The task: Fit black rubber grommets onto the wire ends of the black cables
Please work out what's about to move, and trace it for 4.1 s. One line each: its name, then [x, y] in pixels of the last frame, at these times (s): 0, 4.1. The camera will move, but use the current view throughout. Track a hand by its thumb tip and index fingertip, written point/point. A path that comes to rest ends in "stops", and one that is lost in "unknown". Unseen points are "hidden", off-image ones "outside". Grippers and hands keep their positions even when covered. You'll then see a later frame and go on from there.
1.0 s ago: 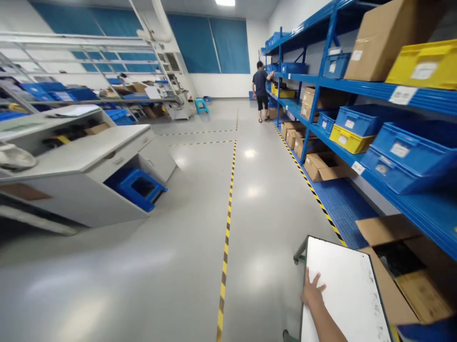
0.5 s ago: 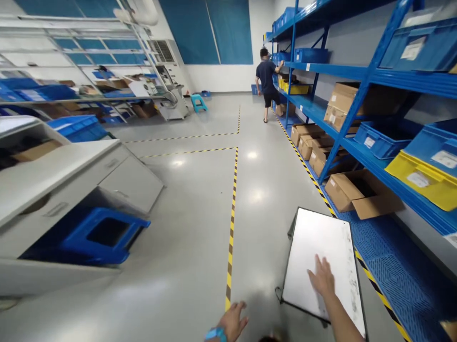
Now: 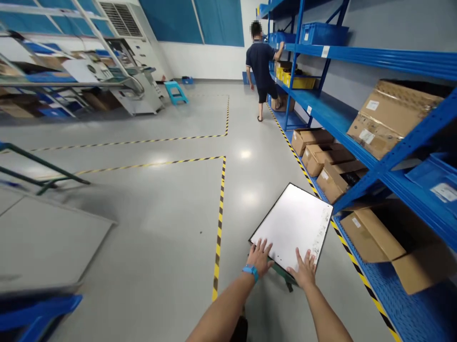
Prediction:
white-topped green cart: [293, 229] [260, 116]
left hand: [273, 263]/[271, 244] [276, 146]/[277, 148]
right hand: [291, 269]/[298, 251] [289, 135]/[290, 136]

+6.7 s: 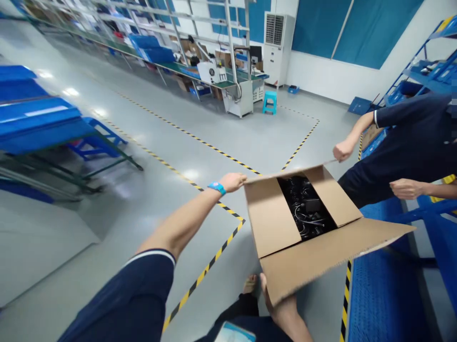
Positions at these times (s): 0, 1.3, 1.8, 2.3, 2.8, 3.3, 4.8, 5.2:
cardboard box of black cables: [307, 226] [287, 214] [259, 294] outside hidden hidden hidden hidden
left hand: [254, 180]/[250, 181] [233, 255]/[230, 250] outside unknown
right hand: [259, 278]/[257, 269] [338, 214]/[336, 214] [306, 237]/[305, 231] unknown

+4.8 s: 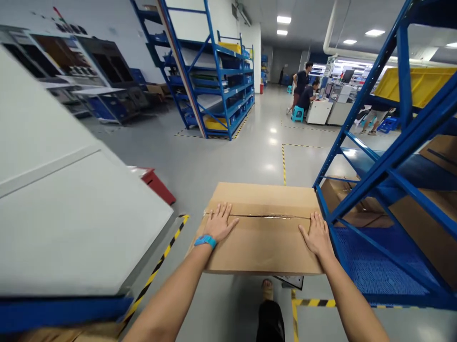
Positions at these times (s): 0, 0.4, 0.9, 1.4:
white-topped green cart: [289, 280] [284, 170] [284, 131] [282, 113]
cardboard box of black cables: [263, 226] [267, 153] [274, 122] [277, 108]
left hand: [236, 218]/[230, 204] [256, 150]/[250, 144] [267, 119]/[263, 116] [271, 105]/[269, 104]
right hand: [300, 226]/[312, 214] [291, 155]/[298, 152] [288, 122]/[293, 121] [287, 108]/[291, 107]

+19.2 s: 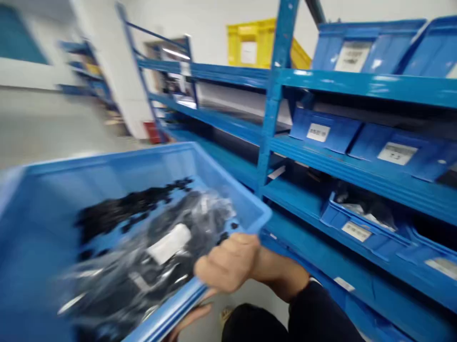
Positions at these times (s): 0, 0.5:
blue bin of black grommets: [129, 242] [6, 235]
right hand: [181, 301]/[202, 270] [103, 251]/[114, 242]

